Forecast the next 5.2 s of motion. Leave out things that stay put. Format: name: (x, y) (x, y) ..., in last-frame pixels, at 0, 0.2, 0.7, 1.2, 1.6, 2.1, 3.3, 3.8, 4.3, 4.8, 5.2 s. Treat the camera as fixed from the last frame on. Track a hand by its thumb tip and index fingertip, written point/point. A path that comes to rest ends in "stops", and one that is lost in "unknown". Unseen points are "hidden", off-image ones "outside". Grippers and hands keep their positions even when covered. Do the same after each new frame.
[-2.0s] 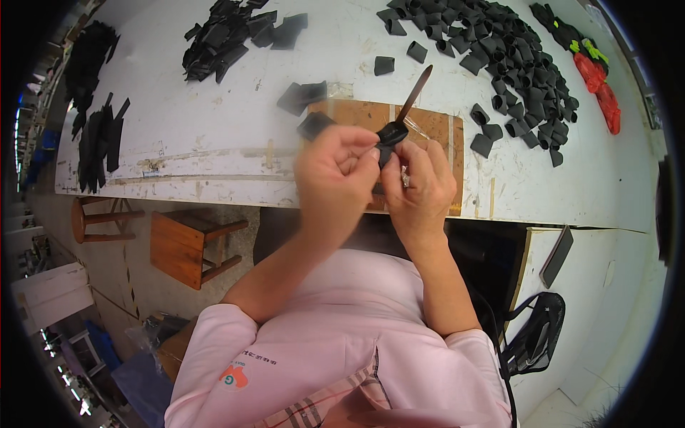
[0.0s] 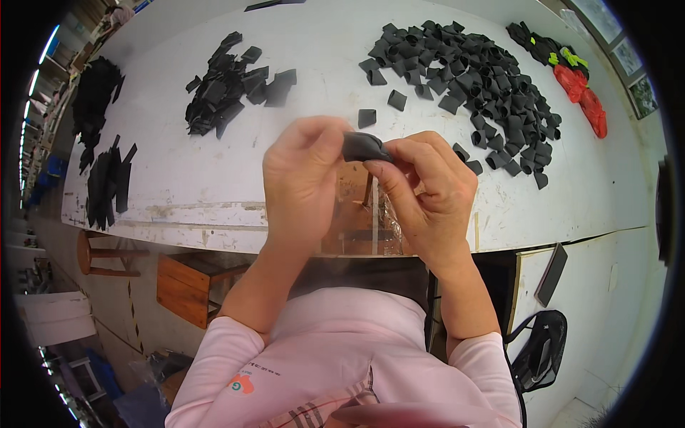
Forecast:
black fabric sleeve piece: (365, 147) (360, 142) (376, 152) (447, 122) (382, 190) (379, 206) hidden hidden hidden hidden hidden
black fabric sleeve piece: hidden hidden hidden (331, 207) (331, 207) (331, 207) (343, 217) (366, 226) (354, 238) (351, 218) (364, 213)
left hand: (335, 131)/(343, 129) (324, 129)/(337, 126) (349, 124)/(356, 113) (340, 167)/(335, 139) (372, 209)/(370, 201) (367, 219)/(364, 220) (337, 224)/(341, 211) (338, 217)/(342, 213) (346, 224)/(347, 228) (347, 219)/(343, 212) (349, 209)/(351, 201)
right hand: (370, 172)/(386, 154) (381, 160)/(393, 155) (383, 166)/(392, 164) (455, 148)/(447, 162) (392, 205)/(377, 224) (386, 223)/(392, 217) (350, 233)/(361, 206) (382, 234)/(385, 222) (367, 248)/(374, 228) (364, 226)/(365, 218) (383, 207)/(380, 215)

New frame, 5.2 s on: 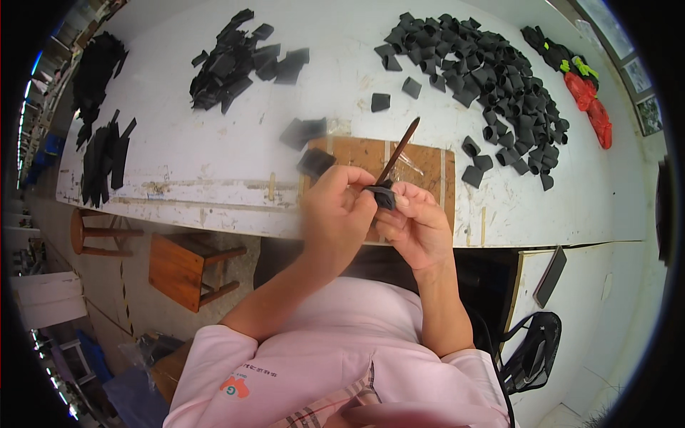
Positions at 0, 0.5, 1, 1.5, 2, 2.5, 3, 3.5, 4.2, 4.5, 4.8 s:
black fabric sleeve piece: (382, 195) (393, 138) (408, 143) (393, 145) (413, 140) (397, 119) (390, 125) (391, 129) hidden hidden hidden
black fabric sleeve piece: (315, 163) (315, 163) (315, 163) (315, 163) hidden hidden hidden hidden (319, 162) (318, 159) (361, 188)
left hand: (362, 192)/(364, 183) (359, 134)/(374, 118) (381, 137)/(389, 112) (372, 141)/(383, 122) (387, 126)/(390, 89) (356, 111)/(362, 100) (357, 119)/(364, 114) (396, 134)/(403, 124) (319, 183)/(319, 166) (315, 169)/(314, 167) (350, 185)/(353, 185)
right hand: (399, 192)/(394, 199) (411, 122)/(407, 147) (422, 114)/(416, 143) (410, 127)/(405, 152) (418, 122)/(427, 122) (399, 144)/(414, 121) (402, 148)/(410, 145) (402, 150)/(409, 145) (428, 165)/(413, 172) (387, 204)/(379, 212) (378, 208)/(381, 203)

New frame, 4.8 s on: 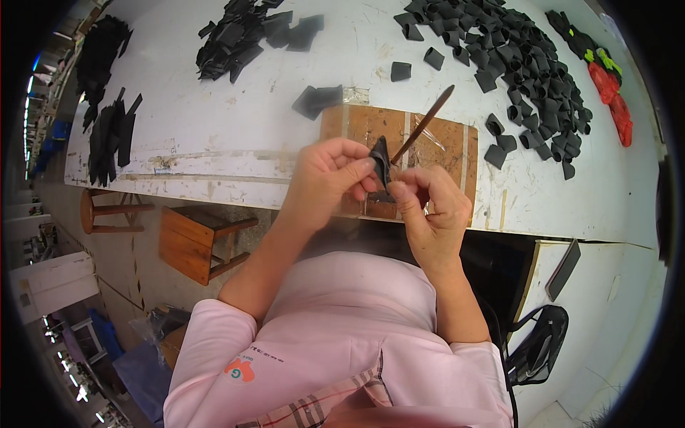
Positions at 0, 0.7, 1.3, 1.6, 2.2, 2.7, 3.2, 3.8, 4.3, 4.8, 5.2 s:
black fabric sleeve piece: (381, 164) (400, 164) (431, 100) (424, 97) (437, 112) (404, 92) (424, 106) (417, 111) (409, 104) (416, 105) (426, 79)
left hand: (368, 159)/(371, 159) (391, 174)/(390, 151) (387, 93)/(405, 72) (387, 85)/(396, 70) (431, 99)/(450, 73) (363, 67)/(379, 64) (389, 89)/(394, 87) (389, 94)/(392, 95) (381, 85)/(387, 85) (391, 95)/(399, 88) (425, 93)/(425, 93)
right hand: (398, 185)/(402, 180) (412, 171)/(410, 173) (456, 82)/(442, 98) (453, 72)/(436, 95) (424, 136)/(462, 95) (433, 116)/(443, 110) (436, 115)/(443, 102) (430, 116)/(434, 114) (430, 116)/(437, 114) (429, 112)/(433, 114) (443, 99)/(448, 96)

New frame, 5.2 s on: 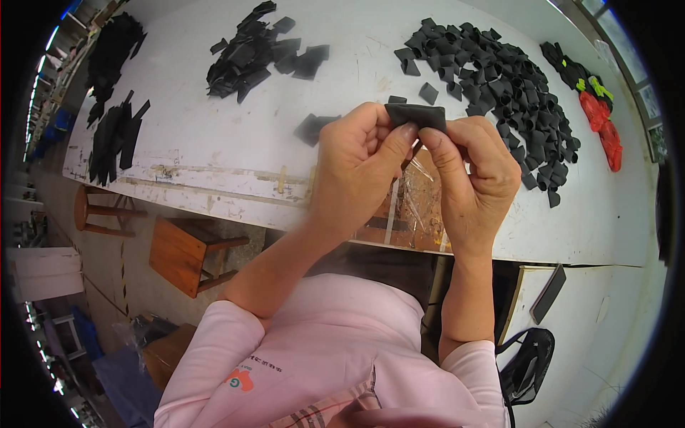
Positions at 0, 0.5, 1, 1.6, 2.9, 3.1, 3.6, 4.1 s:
black fabric sleeve piece: (416, 117) (413, 180) (392, 206) hidden hidden hidden hidden hidden
left hand: (414, 129)/(415, 129) (406, 207)/(404, 188) (392, 220)/(385, 216) (320, 196)/(317, 194) stops
right hand: (429, 135)/(433, 133) (430, 190)/(411, 208) (393, 225)/(402, 218) (473, 151)/(470, 149) (429, 180)/(429, 182) (428, 182)/(429, 183) stops

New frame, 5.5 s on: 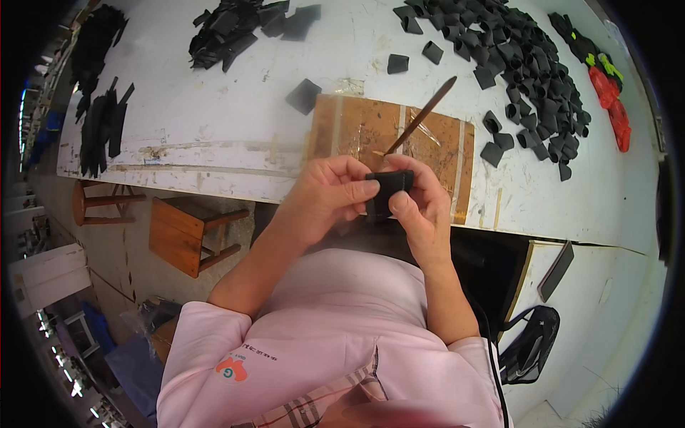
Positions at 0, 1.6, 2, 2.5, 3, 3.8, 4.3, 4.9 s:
black fabric sleeve piece: (390, 193) (397, 169) (428, 140) (417, 111) (454, 112) (411, 96) (412, 101) hidden
left hand: (372, 184)/(368, 180) (387, 177)/(390, 156) (384, 120)/(404, 108) (384, 100)/(399, 86) (428, 105)/(447, 86) (377, 93)/(390, 75) (400, 113)/(401, 115) (304, 101)/(301, 100)
right hand: (395, 178)/(393, 170) (407, 166)/(405, 163) (455, 114)/(442, 141) (440, 84)/(432, 114) (417, 136)/(452, 96) (429, 116)/(431, 110) (431, 121)/(434, 117) (403, 173)/(397, 176)

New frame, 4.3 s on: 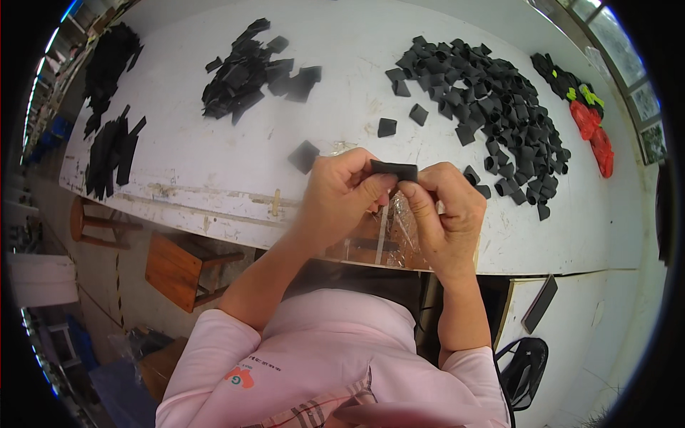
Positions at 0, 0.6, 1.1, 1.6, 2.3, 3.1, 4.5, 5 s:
black fabric sleeve piece: (304, 156) (311, 157) (366, 241) (391, 237) (375, 234) (391, 217) (417, 185) (405, 177)
left hand: (386, 179)/(387, 179) (305, 158)/(302, 157) (364, 225)/(361, 200) (368, 228)/(370, 230) (371, 241)/(372, 235) (376, 198)/(379, 187) (413, 172)/(417, 145) (358, 154)/(370, 153)
right hand: (410, 186)/(412, 183) (388, 227)/(383, 229) (383, 231)/(383, 223) (400, 235)/(409, 232) (375, 250)/(387, 230) (414, 202)/(406, 217) (410, 193)/(432, 168) (407, 183)/(415, 177)

